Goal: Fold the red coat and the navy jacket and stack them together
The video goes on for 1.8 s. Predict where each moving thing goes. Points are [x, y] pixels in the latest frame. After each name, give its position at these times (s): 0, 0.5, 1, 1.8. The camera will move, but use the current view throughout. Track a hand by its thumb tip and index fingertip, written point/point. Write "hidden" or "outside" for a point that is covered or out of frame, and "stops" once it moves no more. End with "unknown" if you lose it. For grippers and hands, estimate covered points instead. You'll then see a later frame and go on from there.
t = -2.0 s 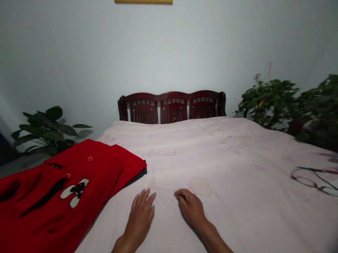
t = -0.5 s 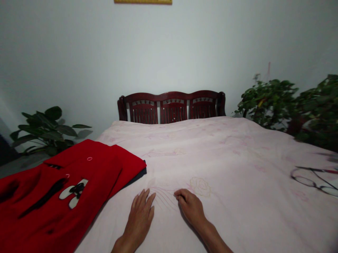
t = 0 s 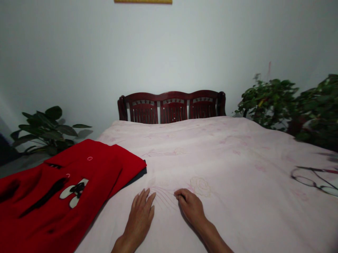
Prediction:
red coat: [61, 197] [61, 197] [61, 197] [28, 214]
left hand: [149, 206]/[155, 194] [149, 206]/[155, 194] [139, 199]/[134, 182] [65, 218]/[55, 204]

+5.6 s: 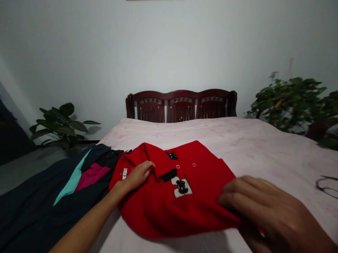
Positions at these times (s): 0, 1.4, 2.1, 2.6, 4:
red coat: [177, 190] [184, 181] [190, 185] [185, 183] [181, 186]
left hand: [148, 168]/[154, 170] [133, 184]/[135, 188] [157, 185]/[157, 172] [156, 187]/[156, 175] [157, 198]/[159, 184]

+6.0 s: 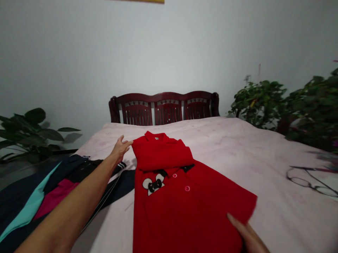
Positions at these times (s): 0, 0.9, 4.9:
red coat: [182, 193] [179, 204] [172, 195]
right hand: [228, 208]/[220, 201] [237, 194]/[235, 191] [215, 186]/[201, 190]

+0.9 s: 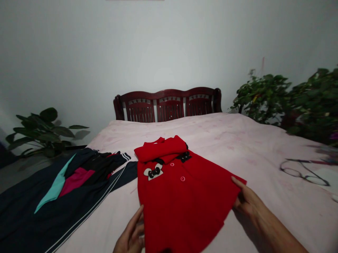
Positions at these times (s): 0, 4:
red coat: [177, 190] [170, 181]
right hand: [228, 181]/[226, 179] [207, 174]/[196, 178]

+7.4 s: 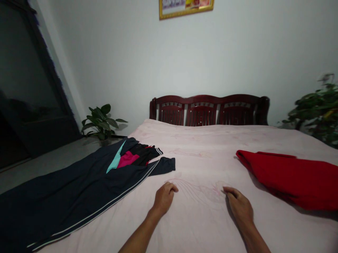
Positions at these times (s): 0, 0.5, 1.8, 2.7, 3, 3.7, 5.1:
navy jacket with teal panels: [77, 193] [77, 193] [166, 197] [192, 202] [198, 207] [183, 187] [180, 183]
left hand: [170, 192]/[177, 192] [131, 180]/[138, 171] [204, 246]/[207, 242] [146, 182]/[146, 172] [154, 184]/[153, 181] [162, 151]/[161, 149] [131, 214]/[134, 202]

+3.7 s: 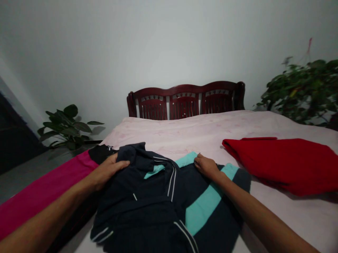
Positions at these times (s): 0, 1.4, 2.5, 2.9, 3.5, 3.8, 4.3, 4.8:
navy jacket with teal panels: [166, 204] [165, 194] [169, 205] [167, 202] [173, 202] [185, 207] [169, 211] [165, 197]
left hand: [132, 161]/[134, 157] outside/[100, 241] [158, 241]/[179, 222] outside [157, 182]/[164, 176] [166, 236]/[180, 230] [127, 177]/[130, 179] [119, 164]/[118, 163]
right hand: [196, 163]/[195, 164] [256, 211]/[244, 203] [163, 188]/[153, 182] [198, 200]/[200, 205] [190, 169]/[185, 163] [164, 184]/[162, 164] [196, 140]/[197, 139] unknown

